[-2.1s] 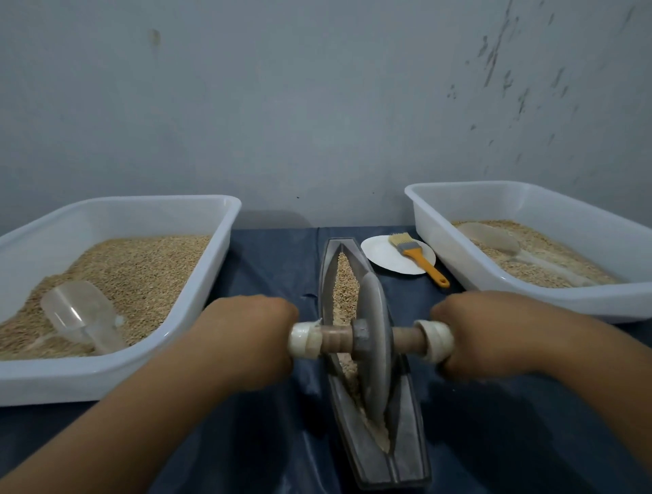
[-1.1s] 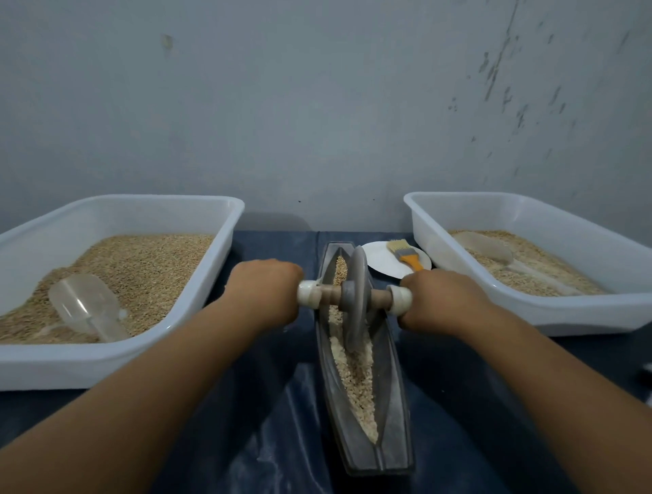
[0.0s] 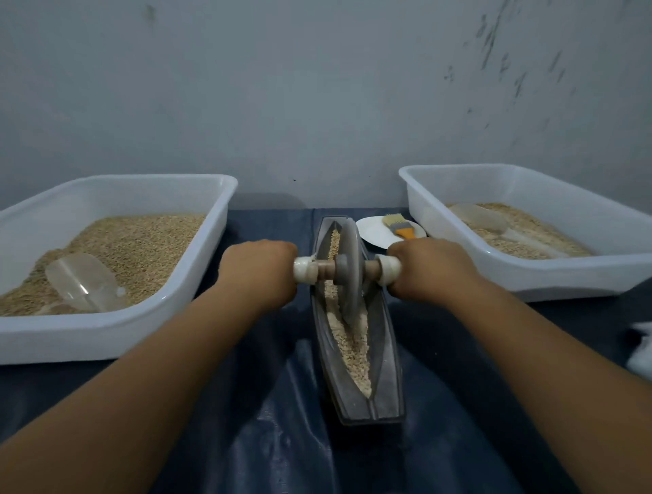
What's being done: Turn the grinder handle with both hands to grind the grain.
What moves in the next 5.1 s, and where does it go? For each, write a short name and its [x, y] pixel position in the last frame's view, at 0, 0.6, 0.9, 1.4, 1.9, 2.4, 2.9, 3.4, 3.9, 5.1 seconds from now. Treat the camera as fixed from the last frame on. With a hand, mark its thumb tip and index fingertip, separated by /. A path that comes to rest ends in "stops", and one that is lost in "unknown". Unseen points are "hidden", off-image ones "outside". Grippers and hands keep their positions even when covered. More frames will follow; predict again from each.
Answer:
metal grinding wheel with handles: [349, 270] [350, 270] [362, 308] [354, 304] [352, 283] [350, 271] [343, 274] [353, 299] [361, 309] [361, 311]
left hand: [288, 281]/[292, 272] [291, 278]/[295, 269] [277, 331]/[279, 314] [282, 325]/[279, 309] [290, 287]/[288, 279] [291, 276]/[290, 268] [283, 284]/[281, 277] [280, 302]/[275, 294] [276, 313]/[269, 304] [267, 327]/[267, 313]
right hand: [390, 286]/[394, 276] [385, 289]/[395, 279] [409, 329]/[406, 309] [405, 316]/[411, 301] [392, 299]/[402, 288] [387, 290]/[395, 280] [388, 279]/[388, 269] [398, 307]/[402, 292] [416, 336]/[409, 315] [421, 338]/[408, 314]

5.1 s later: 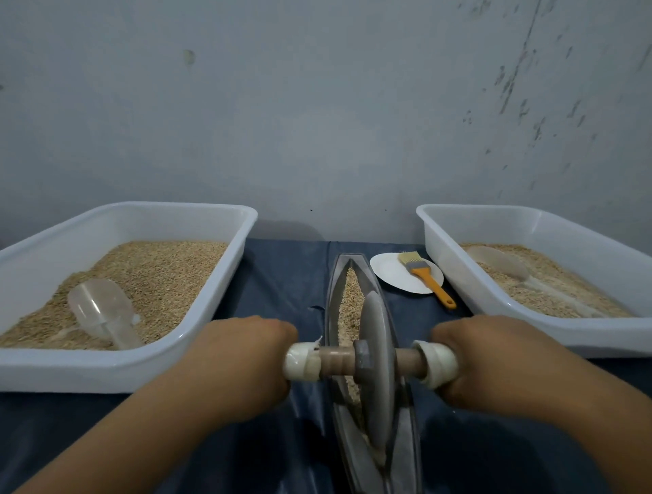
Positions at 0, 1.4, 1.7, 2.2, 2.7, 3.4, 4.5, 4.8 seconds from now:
metal grinding wheel with handles: [376, 362] [368, 337] [366, 326] [356, 312] [363, 319] [363, 320] [366, 325] [370, 345]
left hand: [277, 371]/[279, 357] [286, 340]/[285, 334] [286, 337]/[289, 329] [292, 327]/[292, 321] [289, 326]/[289, 322] [291, 322]/[295, 318] [291, 331]/[297, 325] [282, 369]/[287, 356]
right hand: [439, 397]/[425, 370] [419, 358]/[431, 343] [423, 365]/[425, 346] [410, 322]/[408, 311] [412, 331]/[420, 327] [411, 327]/[413, 320] [414, 337]/[419, 331] [429, 375]/[425, 355]

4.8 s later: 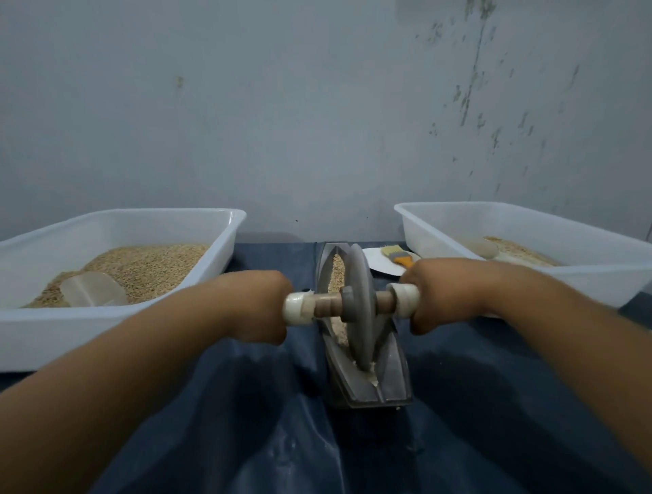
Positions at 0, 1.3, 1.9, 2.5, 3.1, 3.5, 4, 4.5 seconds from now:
metal grinding wheel with handles: [358, 304] [352, 289] [352, 280] [344, 278] [352, 274] [369, 309] [351, 281] [350, 270]
left hand: [276, 333]/[280, 319] [282, 312]/[282, 304] [284, 296]/[287, 288] [280, 301]/[285, 290] [283, 278]/[287, 273] [268, 344]/[272, 327] [283, 294]/[288, 286] [286, 276]/[290, 271]
right hand: [414, 327]/[409, 310] [400, 308]/[402, 295] [396, 297]/[396, 288] [391, 283]/[391, 274] [393, 285]/[390, 273] [436, 344]/[423, 319] [397, 294]/[395, 284] [390, 282]/[394, 275]

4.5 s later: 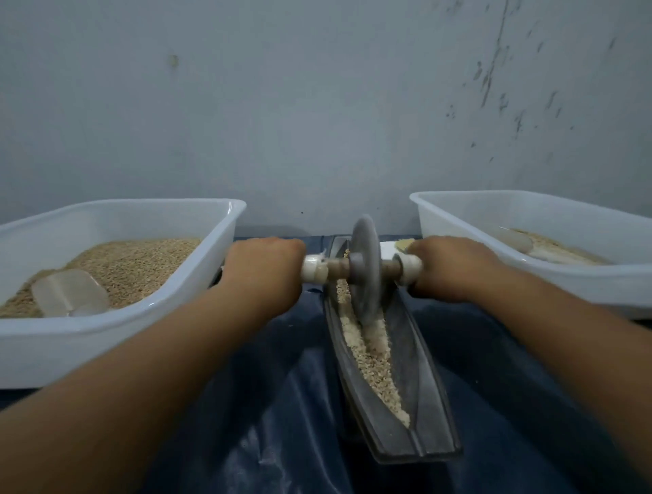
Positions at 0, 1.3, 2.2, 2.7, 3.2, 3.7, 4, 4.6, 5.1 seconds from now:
metal grinding wheel with handles: [365, 268] [376, 303] [362, 271] [375, 307] [384, 307] [358, 279] [377, 314] [385, 313] [387, 310]
left hand: [291, 275]/[294, 270] [280, 307]/[276, 301] [285, 278]/[287, 276] [272, 311]/[272, 308] [275, 309]/[276, 305] [284, 303]/[285, 293] [267, 349]/[273, 333] [271, 346]/[272, 333] [276, 325]/[278, 316]
right hand: [411, 282]/[415, 274] [430, 319]/[435, 304] [419, 288]/[425, 282] [441, 321]/[449, 312] [454, 340]/[448, 322] [420, 292]/[425, 282] [457, 342]/[450, 317] [455, 355]/[439, 325] [455, 350]/[444, 325]

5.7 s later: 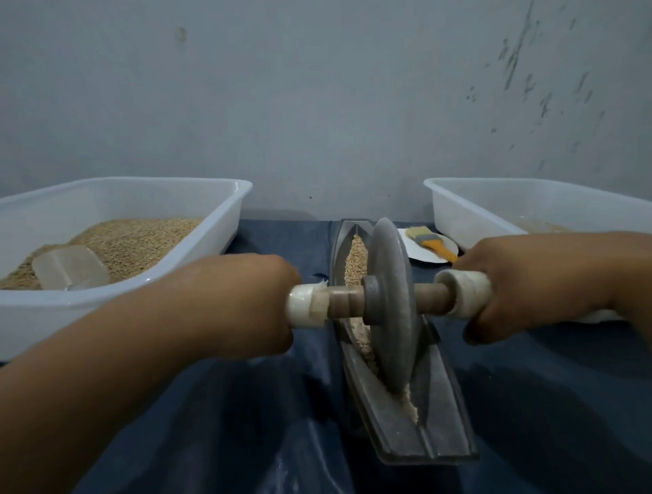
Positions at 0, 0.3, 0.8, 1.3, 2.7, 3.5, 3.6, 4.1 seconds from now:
metal grinding wheel with handles: [389, 299] [378, 271] [377, 269] [384, 281] [372, 264] [391, 298] [400, 304] [395, 296]
left hand: [275, 335]/[279, 319] [295, 287]/[298, 276] [302, 275]/[303, 267] [298, 281]/[297, 277] [300, 275]/[302, 268] [296, 331]/[298, 310] [295, 334]/[297, 314] [299, 329]/[298, 310]
right hand: [473, 346]/[445, 314] [432, 301]/[435, 286] [423, 281]/[426, 267] [435, 294]/[439, 279] [427, 280]/[431, 267] [470, 344]/[460, 309] [486, 359]/[462, 317] [479, 346]/[459, 308]

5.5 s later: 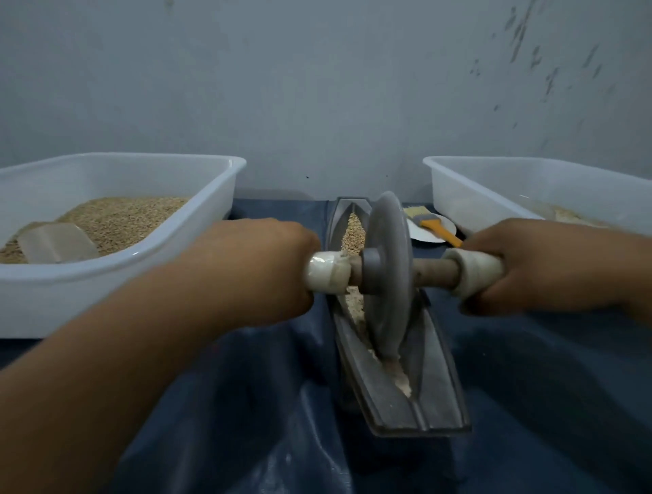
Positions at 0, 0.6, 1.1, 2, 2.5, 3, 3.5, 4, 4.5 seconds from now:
metal grinding wheel with handles: [388, 272] [386, 272] [401, 282] [369, 245] [376, 257] [386, 278] [395, 282] [387, 272] [372, 254]
left hand: [303, 280]/[296, 268] [304, 283]/[297, 272] [301, 294]/[300, 278] [300, 249]/[298, 246] [298, 268]/[289, 258] [290, 304]/[294, 284] [286, 298]/[287, 288] [298, 285]/[295, 275] [307, 257]/[304, 252]
right hand: [450, 300]/[452, 274] [455, 302]/[452, 271] [481, 332]/[455, 295] [432, 259]/[434, 246] [442, 283]/[454, 262] [476, 314]/[462, 279] [492, 333]/[459, 292] [475, 316]/[455, 289] [439, 275]/[440, 260]

